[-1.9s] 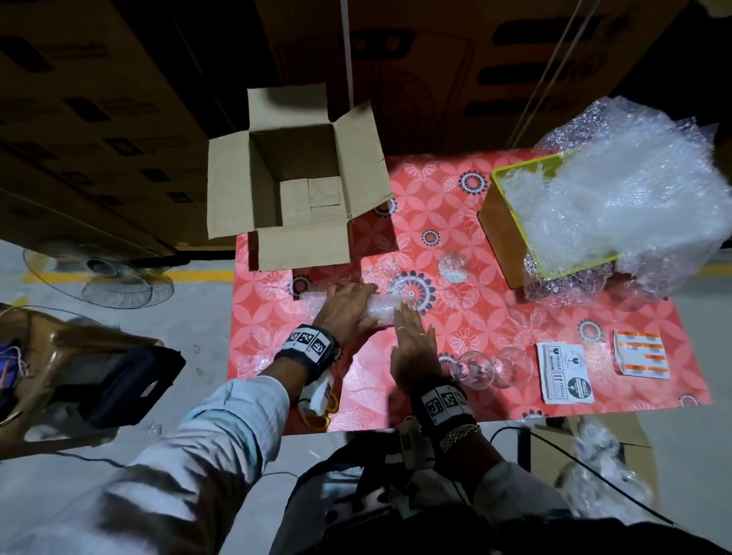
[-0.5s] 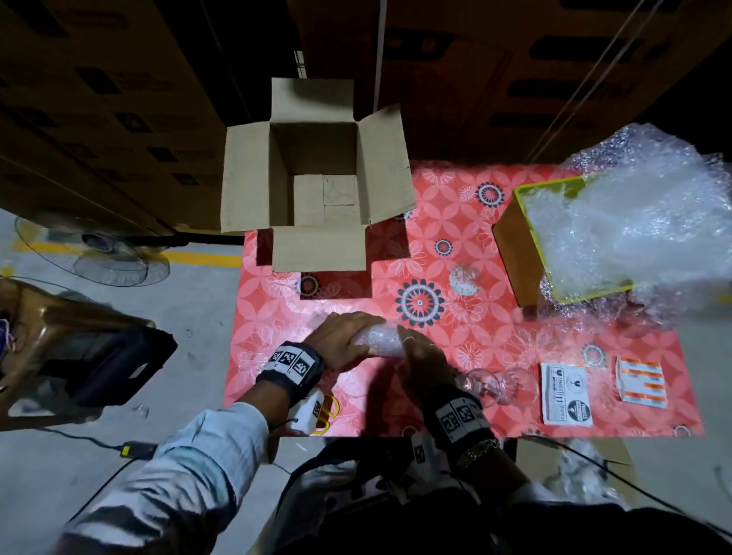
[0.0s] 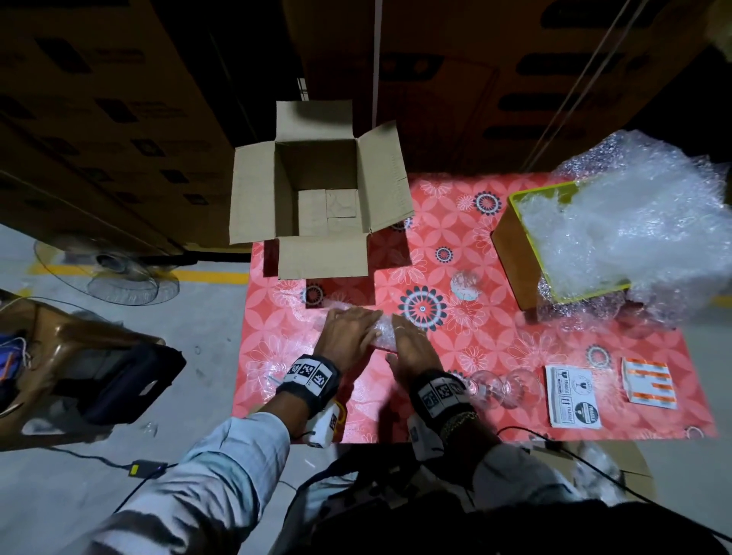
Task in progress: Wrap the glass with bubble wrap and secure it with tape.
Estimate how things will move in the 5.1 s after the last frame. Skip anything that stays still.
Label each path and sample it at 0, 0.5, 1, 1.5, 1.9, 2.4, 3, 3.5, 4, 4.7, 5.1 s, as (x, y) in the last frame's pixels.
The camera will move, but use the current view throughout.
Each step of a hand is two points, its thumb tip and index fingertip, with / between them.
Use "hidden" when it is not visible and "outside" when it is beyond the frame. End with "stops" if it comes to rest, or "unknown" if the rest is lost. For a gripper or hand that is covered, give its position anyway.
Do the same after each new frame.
bubble-wrapped glass: (375, 331) (383, 334) (394, 356) (396, 355) (405, 360) (401, 358) (403, 354) (405, 356) stops
left hand: (375, 329)/(379, 310) (374, 342)/(378, 313) (382, 369)/(384, 342) (388, 366)/(385, 337) (392, 361)/(394, 363) (378, 363)/(394, 349) (389, 350)/(383, 340) (394, 351)/(383, 340) (386, 357)/(395, 357) (392, 371)/(403, 350) (393, 354)/(396, 356)
right hand: (392, 349)/(397, 311) (378, 348)/(389, 319) (381, 376)/(410, 335) (416, 363)/(410, 363) (402, 378)/(414, 350) (415, 361)/(416, 357) (410, 363)/(419, 357) (416, 367)/(406, 365) (417, 370)/(415, 357) (404, 373)/(409, 369) (400, 364)/(407, 357)

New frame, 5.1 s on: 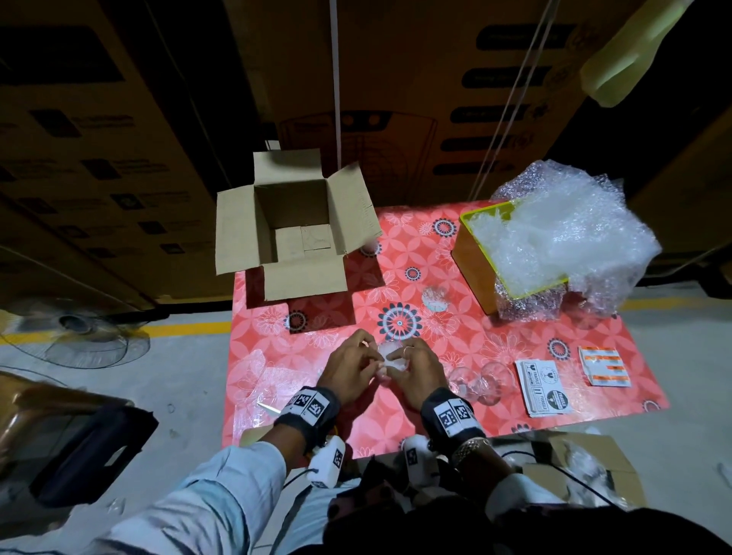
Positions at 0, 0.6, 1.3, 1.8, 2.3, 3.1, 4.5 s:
bubble-wrapped glass: (391, 358) (389, 360) (394, 356) (398, 357) (389, 363) (370, 366) (369, 371)
left hand: (378, 362)/(380, 364) (378, 370)/(377, 350) (387, 366)/(386, 361) (375, 384)/(370, 352) (369, 411)/(370, 381) (359, 369)/(359, 368) (345, 379)/(355, 368)
right hand: (385, 371)/(391, 364) (402, 367)/(398, 362) (405, 365)/(405, 367) (416, 362)/(400, 342) (397, 381)/(375, 345) (384, 370)/(379, 365) (379, 375)/(379, 379)

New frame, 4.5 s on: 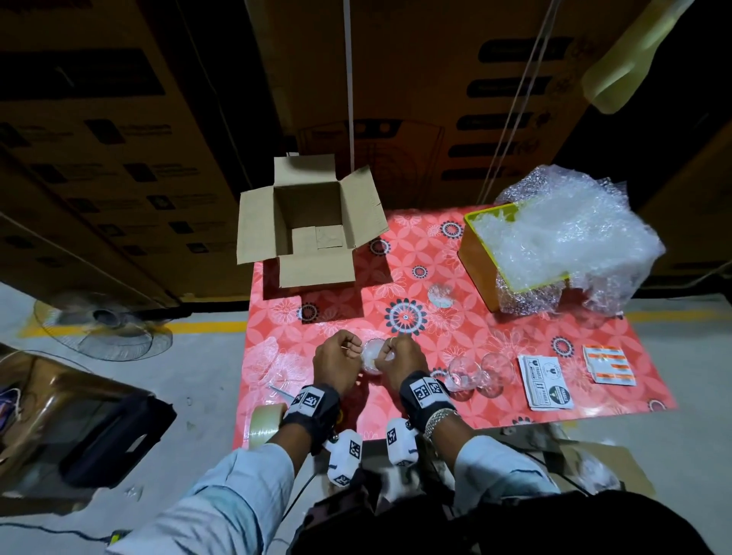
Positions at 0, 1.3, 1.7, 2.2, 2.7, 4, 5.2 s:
roll of clear tape: (267, 425) (267, 425) (267, 425) (267, 425) (267, 425) (280, 429) (290, 419)
left hand: (350, 362)/(360, 352) (363, 359)/(369, 360) (357, 364)/(367, 350) (357, 375)/(356, 338) (259, 388)/(254, 376) (262, 401)/(283, 419) (257, 383)/(260, 389)
right hand: (383, 361)/(383, 364) (393, 360)/(382, 359) (399, 364)/(388, 359) (387, 376)/(386, 349) (360, 376)/(359, 369) (286, 435)/(287, 426) (312, 432)/(308, 421)

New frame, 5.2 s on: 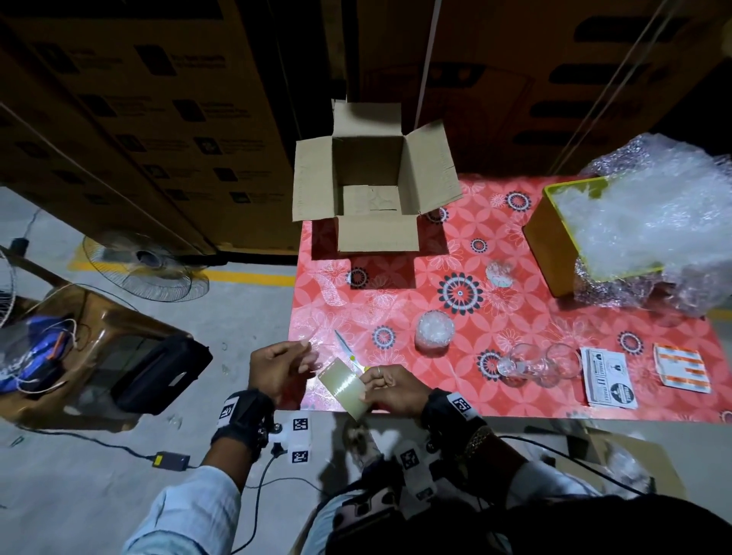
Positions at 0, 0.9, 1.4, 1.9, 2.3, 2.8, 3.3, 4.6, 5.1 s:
bubble-wrapped glass: (433, 333) (433, 333) (433, 333) (435, 331) (438, 328) (420, 329) (410, 338) stops
roll of clear tape: (344, 388) (334, 391) (331, 380) (324, 356) (324, 356) (324, 356) (324, 356) (324, 369) (315, 369)
left hand: (309, 346)/(310, 352) (309, 362)/(302, 351) (301, 343)/(283, 345) (315, 320)/(303, 315) (408, 351)/(412, 313) (418, 345)/(410, 319) (412, 346)/(400, 337) (299, 342)/(309, 375) (314, 343)/(325, 359)
right hand: (363, 401)/(359, 391) (357, 402)/(352, 392) (360, 386)/(361, 374) (433, 347)/(442, 319) (435, 342)/(441, 308) (429, 320)/(434, 305) (416, 334)/(422, 322) (326, 367)/(329, 356) (336, 374)/(326, 365)

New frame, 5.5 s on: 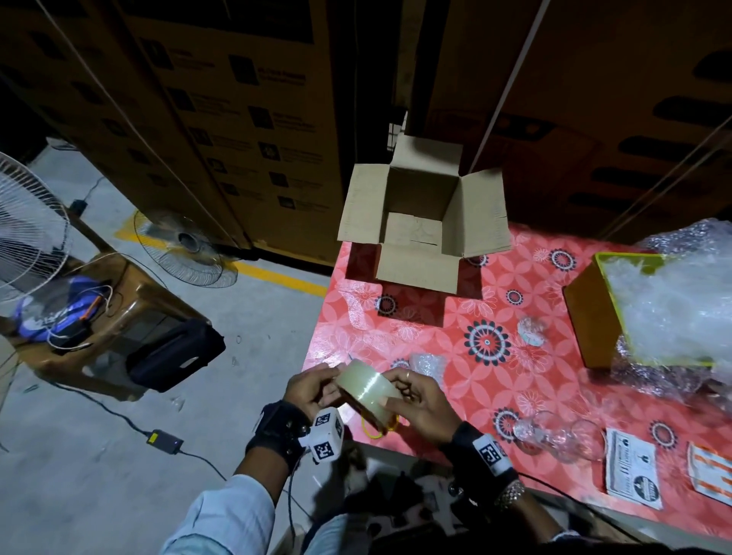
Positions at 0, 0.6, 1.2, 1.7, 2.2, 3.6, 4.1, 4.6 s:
bubble-wrapped glass: (427, 371) (427, 371) (427, 371) (429, 376) (433, 373) (423, 337) (437, 346) (440, 355)
roll of clear tape: (368, 395) (493, 385) (488, 382) (477, 378) (483, 370) (486, 358) (472, 359) (476, 369)
left hand: (343, 379)/(333, 374) (396, 370)/(398, 366) (404, 377)/(413, 377) (404, 376)/(411, 373) (439, 354)/(428, 373) (445, 331)/(438, 339) (442, 315)/(461, 335) (438, 313)/(437, 363)
right hand: (383, 401)/(380, 388) (471, 401)/(489, 388) (465, 402)/(480, 388) (454, 399)/(462, 381) (466, 390)/(463, 372) (462, 372)/(467, 342) (449, 374)/(457, 349) (458, 377)/(464, 340)

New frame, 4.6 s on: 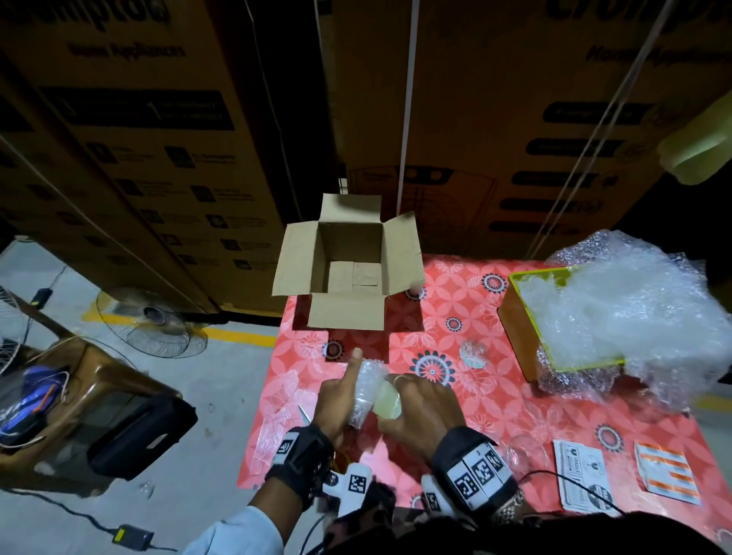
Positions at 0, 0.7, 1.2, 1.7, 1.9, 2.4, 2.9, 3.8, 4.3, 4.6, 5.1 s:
bubble-wrapped glass: (365, 391) (362, 411) (350, 403) (355, 408) (344, 412) (331, 409) (342, 412) (341, 392) (354, 413) (338, 404) (318, 407)
roll of clear tape: (388, 399) (391, 410) (378, 404) (388, 404) (387, 405) (362, 413) (379, 412) (369, 400) (376, 404) (377, 401) (382, 406)
left hand: (356, 352)/(365, 400) (355, 383)/(379, 409) (370, 376)/(363, 385) (373, 385)/(372, 398) (363, 392)/(370, 414) (345, 377)/(362, 405) (350, 381)/(365, 405) (356, 362)/(350, 389) (348, 373)/(370, 405) (336, 369)/(359, 401) (335, 389)/(345, 407)
right hand: (380, 411)/(387, 374) (381, 417)/(383, 394) (381, 422)/(381, 414) (375, 419)/(390, 411) (382, 429)/(389, 412) (356, 434)/(355, 406) (371, 429)/(384, 405) (364, 415)/(377, 403) (376, 421)/(390, 409) (374, 420)/(381, 393) (387, 423)/(384, 392)

